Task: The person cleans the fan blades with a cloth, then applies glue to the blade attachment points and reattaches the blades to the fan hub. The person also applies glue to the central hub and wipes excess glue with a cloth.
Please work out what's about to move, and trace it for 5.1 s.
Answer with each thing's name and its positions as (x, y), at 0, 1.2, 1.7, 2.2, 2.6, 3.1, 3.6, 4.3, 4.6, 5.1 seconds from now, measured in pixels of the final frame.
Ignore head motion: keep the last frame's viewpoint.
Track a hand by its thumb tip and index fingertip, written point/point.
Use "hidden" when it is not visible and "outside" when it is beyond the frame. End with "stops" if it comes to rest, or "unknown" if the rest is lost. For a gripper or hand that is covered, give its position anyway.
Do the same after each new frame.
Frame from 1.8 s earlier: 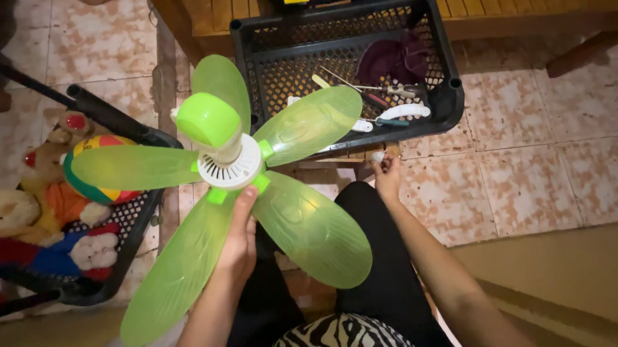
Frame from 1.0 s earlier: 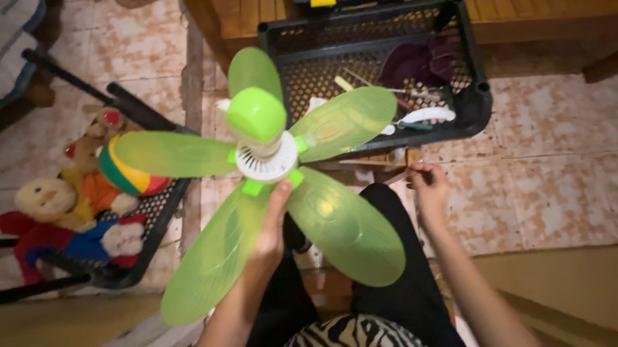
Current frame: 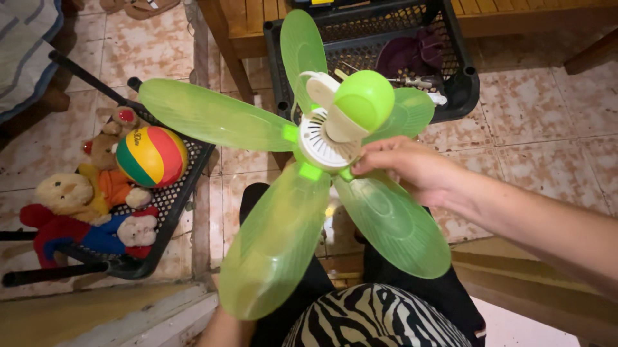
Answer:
green five-blade fan: (330, 141) (339, 151) (330, 157) (327, 160) (325, 158) (305, 153) (328, 161) (335, 161) (336, 164) (285, 147)
left hand: (317, 191)/(319, 176) (329, 161)/(331, 137) (333, 159)/(329, 146) (329, 159)/(324, 156) (321, 157)/(317, 145) (295, 156)/(301, 131) (321, 168)/(318, 139) (330, 166)/(323, 142) (332, 168)/(328, 148) (278, 143)/(286, 144)
right hand: (358, 169)/(349, 166) (363, 180)/(360, 182) (348, 188)/(340, 190) (346, 194)/(332, 193) (371, 180)/(339, 200) (401, 180)/(375, 196) (350, 197)/(339, 198) (355, 197)/(349, 200) (348, 196)/(342, 200) (436, 164)/(437, 158)

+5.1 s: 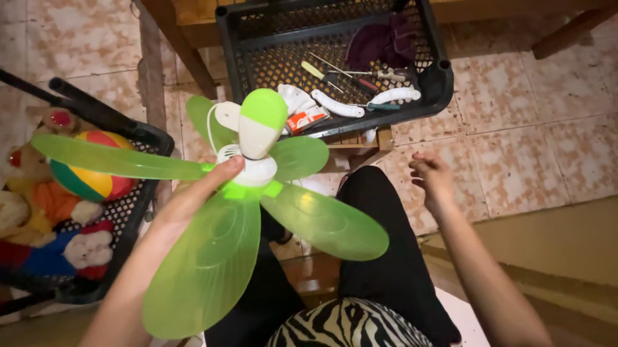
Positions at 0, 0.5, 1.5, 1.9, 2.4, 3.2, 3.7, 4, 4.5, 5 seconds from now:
green five-blade fan: (246, 167) (256, 152) (292, 154) (301, 153) (309, 152) (310, 151) (307, 153) (293, 150) hidden hidden
small white glue bottle: (370, 135) (374, 138) (386, 187) (382, 184) (379, 180) (369, 177) (374, 178) (418, 169) (426, 186) (438, 171)
left hand: (237, 166)/(248, 161) (239, 161)/(251, 167) (292, 143)/(310, 153) (301, 144)/(316, 156) (309, 143)/(320, 155) (310, 141)/(322, 154) (305, 154)/(291, 139) (275, 168)/(279, 136) unknown
right hand: (415, 161)/(415, 154) (369, 146)/(379, 138) (389, 204)/(377, 173) (392, 204)/(375, 169) (409, 194)/(400, 174) (395, 189)/(384, 161) (410, 194)/(385, 162) (433, 186)/(413, 155) (456, 204)/(431, 161) (444, 217)/(421, 175)

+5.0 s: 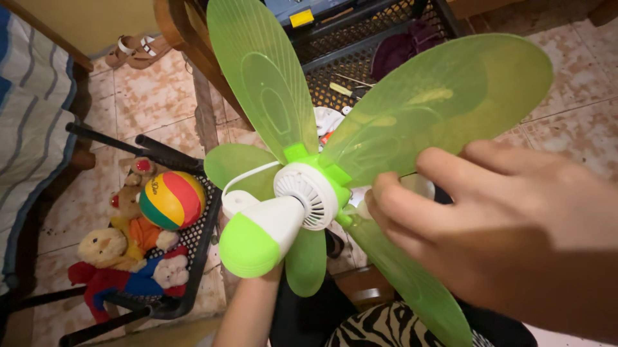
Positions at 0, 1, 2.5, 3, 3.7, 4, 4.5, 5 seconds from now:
green five-blade fan: hidden hidden hidden (298, 176) (304, 178) (306, 177) (305, 178) (311, 180)
small white glue bottle: (410, 189) (429, 139) (417, 144) stops
right hand: (418, 233)/(391, 195) (440, 153)/(436, 137) (429, 163)/(419, 160) (341, 200)/(338, 200) (336, 201)/(338, 203) (337, 200)/(336, 202) (337, 207)/(338, 207) (343, 206)/(339, 200)

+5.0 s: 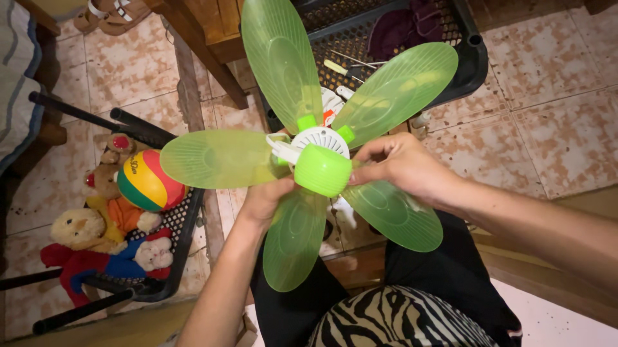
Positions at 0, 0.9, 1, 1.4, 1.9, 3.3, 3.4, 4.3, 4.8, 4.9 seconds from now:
green five-blade fan: (321, 153) (319, 150) (321, 150) (317, 153) (295, 155) (326, 106) (328, 106) (338, 112) (336, 127) (335, 127)
small white glue bottle: (420, 120) (420, 120) (420, 120) (420, 120) (420, 120) (420, 120) (420, 120) (430, 125) stops
left hand: (295, 181)/(292, 129) (311, 161)/(296, 125) (316, 160)/(298, 123) (313, 161)/(297, 128) (292, 158)/(293, 144) (311, 124)/(299, 123) (311, 126)/(300, 126) (319, 143)/(309, 141) (316, 159)/(313, 159) (318, 158)/(317, 158)
right hand: (354, 180)/(350, 174) (354, 175)/(345, 165) (354, 173)/(345, 163) (350, 178)/(343, 170) (415, 143)/(396, 155) (419, 145)/(431, 139) (418, 143)/(428, 140) (425, 135)/(433, 122) stops

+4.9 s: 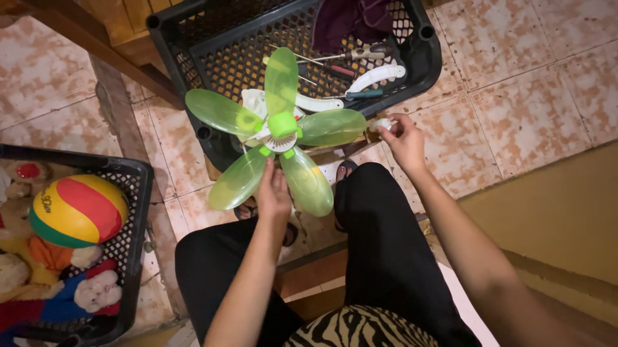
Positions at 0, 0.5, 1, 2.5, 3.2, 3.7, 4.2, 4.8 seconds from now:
small white glue bottle: (382, 124) (388, 119) (334, 175) (313, 180) (314, 185) (306, 201) (317, 190) (306, 193)
left hand: (269, 164)/(269, 161) (279, 170)/(269, 172) (338, 182)/(333, 152) (316, 182)/(316, 157) (322, 184)/(321, 161) (300, 183)/(318, 182) (324, 188)/(330, 174) (318, 190)/(325, 178)
right hand: (380, 129)/(390, 119) (386, 122)/(396, 112) (344, 177)/(341, 152) (342, 141)/(361, 144) (338, 150)/(354, 148) (339, 192)/(339, 178) (339, 164)/(342, 162) (337, 172)/(336, 164)

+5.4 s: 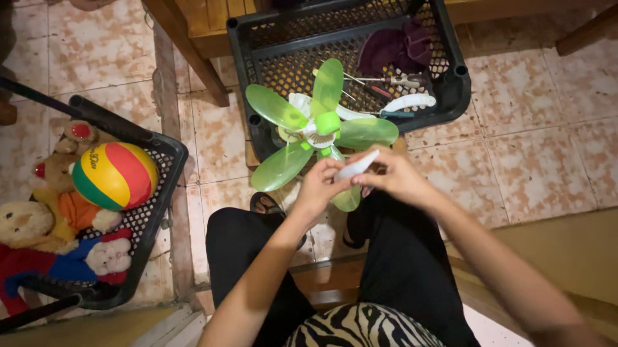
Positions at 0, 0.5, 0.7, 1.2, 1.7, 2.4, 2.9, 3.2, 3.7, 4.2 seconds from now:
green five-blade fan: (321, 133) (313, 127) (311, 126) (344, 120) (340, 119) (328, 121) stops
small white glue bottle: (356, 167) (326, 144) (324, 143) (355, 142) (349, 135) (378, 104) (338, 143) (350, 143) hidden hidden
orange and white glue box: hidden hidden hidden (306, 133) (295, 131) (291, 150) (294, 162) (304, 167) (324, 155) (325, 170)
left hand: (354, 180)/(348, 166) (274, 142)/(275, 139) (280, 138)/(283, 134) (306, 148)/(293, 137) (295, 142)/(276, 133) (271, 179)/(261, 150) (280, 189)/(264, 162) (289, 191)/(273, 166) (311, 190)/(296, 163) (317, 198)/(299, 175)
right hand: (357, 179)/(350, 165) (328, 163)/(328, 147) (321, 155)/(321, 137) (353, 156)/(351, 133) (347, 147)/(346, 125) (368, 117)/(375, 97) (329, 152)/(344, 125) (337, 162)/(349, 134) (373, 147)/(380, 122) (357, 159)/(359, 149)

